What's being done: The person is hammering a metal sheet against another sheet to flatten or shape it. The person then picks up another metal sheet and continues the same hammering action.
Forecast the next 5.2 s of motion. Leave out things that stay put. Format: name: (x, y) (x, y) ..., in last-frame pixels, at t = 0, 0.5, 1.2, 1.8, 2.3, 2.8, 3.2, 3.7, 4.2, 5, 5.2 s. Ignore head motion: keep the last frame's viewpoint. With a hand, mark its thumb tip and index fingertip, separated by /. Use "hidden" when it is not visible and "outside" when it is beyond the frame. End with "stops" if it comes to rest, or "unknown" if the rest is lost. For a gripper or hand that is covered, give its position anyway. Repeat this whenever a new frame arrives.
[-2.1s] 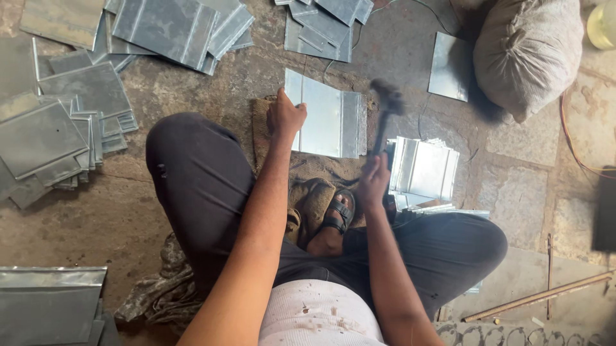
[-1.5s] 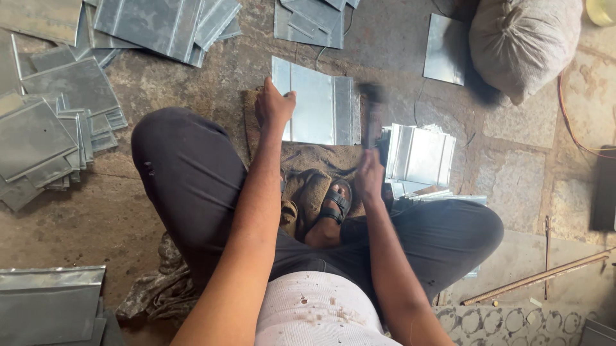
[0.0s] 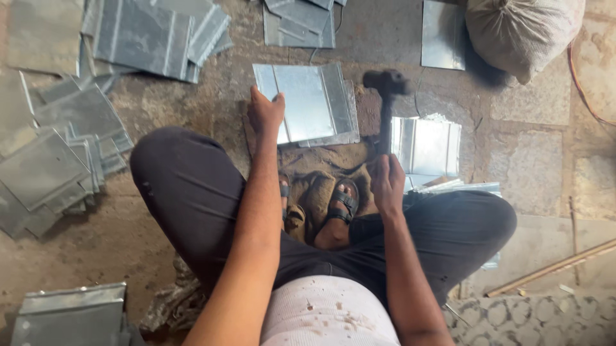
dark metal hammer: (386, 109) (387, 126) (338, 156) (338, 150) (417, 147) (376, 138) (370, 145) (371, 159) (378, 153) stops
ribbed galvanized metal sheet: (302, 102) (299, 103) (300, 110) (299, 110) (306, 105) (301, 102) (301, 80) (331, 115) (311, 113) (304, 113) (303, 112)
left hand: (279, 94)/(256, 87) (279, 96)/(254, 89) (293, 105)/(258, 93) (288, 114)/(270, 105) (287, 108)/(263, 99) (284, 105)/(262, 99) (285, 98)/(268, 91) (300, 129)/(314, 123) (284, 145)/(298, 128) (324, 160)/(316, 121) (305, 162)/(316, 128)
right hand: (383, 158)/(374, 168) (384, 167)/(378, 176) (344, 177)/(353, 158) (343, 169)/(340, 177) (396, 172)/(377, 176) (372, 165)/(362, 176) (373, 167)/(364, 182) (364, 165)/(359, 178) (371, 160)/(363, 176) stops

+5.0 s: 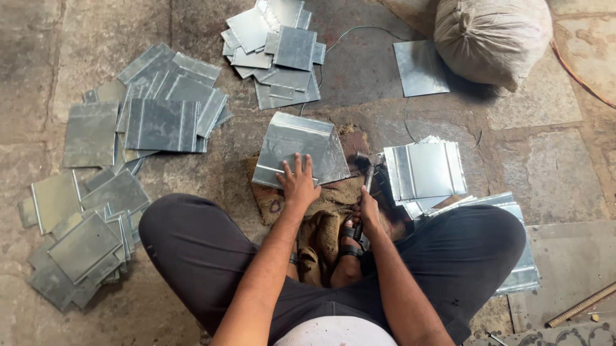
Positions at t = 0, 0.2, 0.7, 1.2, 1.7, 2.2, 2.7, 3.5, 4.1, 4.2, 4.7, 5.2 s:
dark metal hammer: (369, 176) (370, 175) (358, 156) (339, 172) (358, 153) (340, 186) (473, 253) (371, 179) (447, 201) (358, 170) (510, 186) (432, 111)
ribbed galvanized metal sheet: (294, 149) (293, 148) (301, 148) (302, 148) (301, 149) (303, 150) (303, 148) stops
left hand: (320, 188)/(306, 154) (303, 193)/(308, 160) (302, 163)/(297, 154) (304, 140)/(299, 126) (304, 139)/(300, 124) (308, 141)/(302, 127) (308, 141)/(302, 127) (311, 141)/(306, 126) stops
right hand: (364, 186)/(360, 201) (367, 183)/(363, 198) (352, 183)/(354, 189) (337, 195)/(342, 198) (356, 190)/(356, 188) (353, 207)/(356, 212) (422, 229)/(411, 203) (359, 203)/(360, 206) (388, 196)/(380, 189) (358, 196)/(357, 202) (424, 194)/(412, 183) (408, 178)/(400, 179)

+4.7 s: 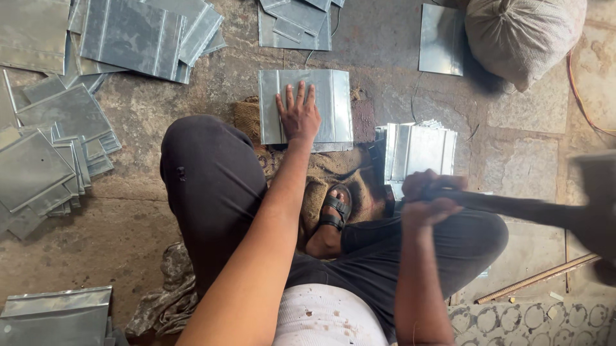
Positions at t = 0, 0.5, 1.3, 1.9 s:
dark metal hammer: (539, 211) (484, 113) (514, 143) (490, 109)
right hand: (448, 198)/(430, 181) (437, 179)/(420, 175) (444, 175)/(421, 169) (433, 164)/(411, 166)

